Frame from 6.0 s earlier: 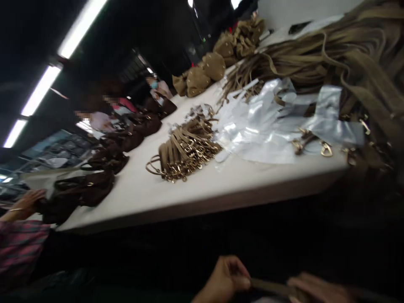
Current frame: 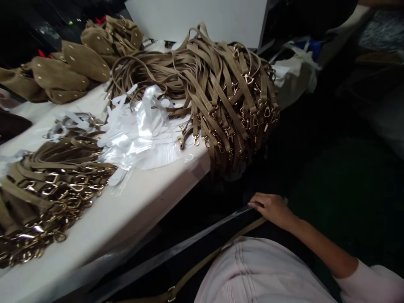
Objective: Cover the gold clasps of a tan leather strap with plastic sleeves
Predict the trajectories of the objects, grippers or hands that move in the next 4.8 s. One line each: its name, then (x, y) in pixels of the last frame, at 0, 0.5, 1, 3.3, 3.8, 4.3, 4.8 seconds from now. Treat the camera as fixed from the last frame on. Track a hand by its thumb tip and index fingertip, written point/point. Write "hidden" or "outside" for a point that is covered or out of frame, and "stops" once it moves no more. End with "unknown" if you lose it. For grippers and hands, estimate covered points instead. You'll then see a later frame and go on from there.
long clear plastic sleeve: (180, 247) (214, 221) (188, 234) (192, 226) (201, 227) (205, 224) (207, 224)
right hand: (253, 201)/(251, 206) (292, 166)/(294, 169) unknown

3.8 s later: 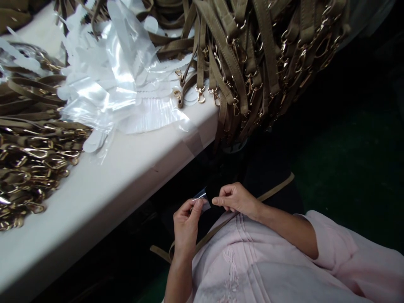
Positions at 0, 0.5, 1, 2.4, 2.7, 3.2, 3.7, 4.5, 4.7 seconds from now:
tan leather strap with gold clasps: (218, 228) (218, 228) (218, 228) (221, 226) (221, 226) (220, 226) (218, 228) (210, 235) (207, 238)
long clear plastic sleeve: (202, 199) (206, 196) (209, 196) (212, 191) (210, 191) (207, 193) (209, 192) (217, 179) (219, 177)
left hand: (202, 200)/(204, 201) (208, 200)/(212, 196) (204, 200)/(210, 198) (212, 208)/(206, 197) (208, 206)/(202, 196) (213, 204)/(201, 192) (205, 206)/(206, 206) (191, 217)/(183, 202) (172, 219)/(163, 210)
right hand: (211, 202)/(218, 206) (208, 205)/(213, 209) (210, 201)/(211, 206) (212, 190)/(218, 196) (210, 192)/(216, 198) (206, 198)/(210, 202) (206, 203)/(207, 207) (213, 188)/(214, 190) (216, 185)/(217, 187)

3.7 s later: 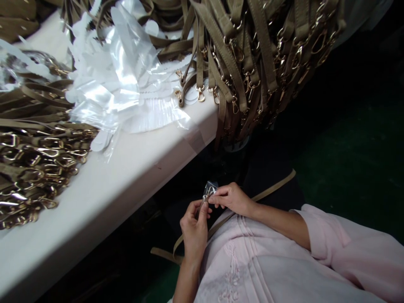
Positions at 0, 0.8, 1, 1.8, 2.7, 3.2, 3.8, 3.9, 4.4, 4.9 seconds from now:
tan leather strap with gold clasps: (219, 223) (212, 229) (208, 232) (213, 230) (218, 222) (215, 222) (215, 222) (216, 222) (218, 218) (220, 219)
long clear plastic sleeve: (210, 189) (217, 176) (219, 174) (217, 185) (213, 186) (212, 187) (210, 187) (210, 185) (209, 186) (213, 184)
left hand: (207, 203)/(208, 203) (193, 213)/(185, 198) (175, 215)/(166, 207) (197, 220)/(197, 227) (207, 197)/(207, 193) (208, 199)/(208, 194) (209, 198)/(208, 192) (210, 198)/(209, 192) (212, 204)/(210, 196) (216, 205)/(214, 205)
right hand: (207, 200)/(208, 203) (214, 185)/(215, 187) (217, 182)/(218, 184) (215, 194)/(220, 198) (213, 192)/(211, 199) (212, 195)/(215, 197) (214, 196)/(214, 192) (215, 195)/(211, 195) (214, 193)/(211, 193) (213, 192)/(210, 197)

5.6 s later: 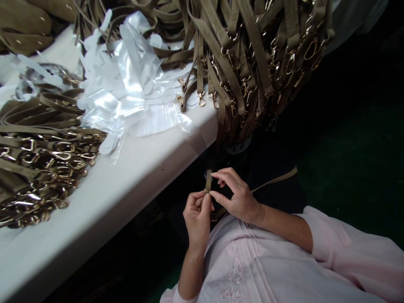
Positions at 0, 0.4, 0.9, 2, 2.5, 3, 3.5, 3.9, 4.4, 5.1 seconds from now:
tan leather strap with gold clasps: (217, 215) (221, 206) (223, 202) (223, 210) (216, 200) (215, 197) (218, 192) (220, 188) (216, 195) (214, 193)
long clear plastic sleeve: (208, 178) (210, 179) (216, 181) (219, 183) (217, 181) (215, 182) (216, 180) (219, 179) (215, 183) (216, 181)
left hand: (209, 194)/(207, 195) (213, 192)/(212, 192) (217, 200)/(218, 196) (218, 204)/(220, 200) (212, 200)/(215, 204) (216, 196)/(212, 198) (219, 200)/(220, 194) (219, 201)/(223, 195) (215, 196)/(214, 188) (214, 194)/(217, 189)
right hand: (215, 191)/(211, 177) (211, 179)/(208, 174) (215, 179)/(217, 181) (222, 199)/(221, 205) (221, 201)/(221, 207) (226, 200)/(225, 198) (225, 191)/(221, 194) (223, 193)/(224, 198) (221, 194)/(223, 199) (221, 192)/(219, 190)

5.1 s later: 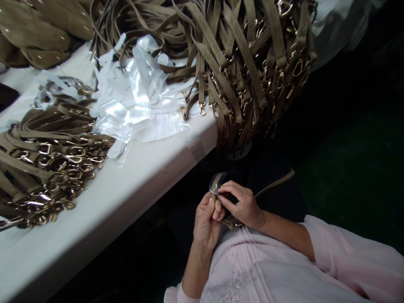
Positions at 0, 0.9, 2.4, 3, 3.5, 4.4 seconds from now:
tan leather strap with gold clasps: (214, 197) (217, 201) (216, 204) (219, 194) (215, 206) (221, 199)
long clear plastic sleeve: (216, 185) (219, 192) (216, 193) (219, 188) (218, 193) (226, 181)
left hand: (214, 198)/(217, 193) (218, 203)/(220, 201) (219, 205)/(219, 203) (220, 208)/(222, 208) (220, 205)/(214, 194) (226, 207)/(229, 208)
right hand: (220, 196)/(218, 194) (223, 206)/(221, 208) (219, 206)/(220, 203) (223, 205)/(223, 212) (224, 201)/(224, 207) (231, 184)/(232, 188)

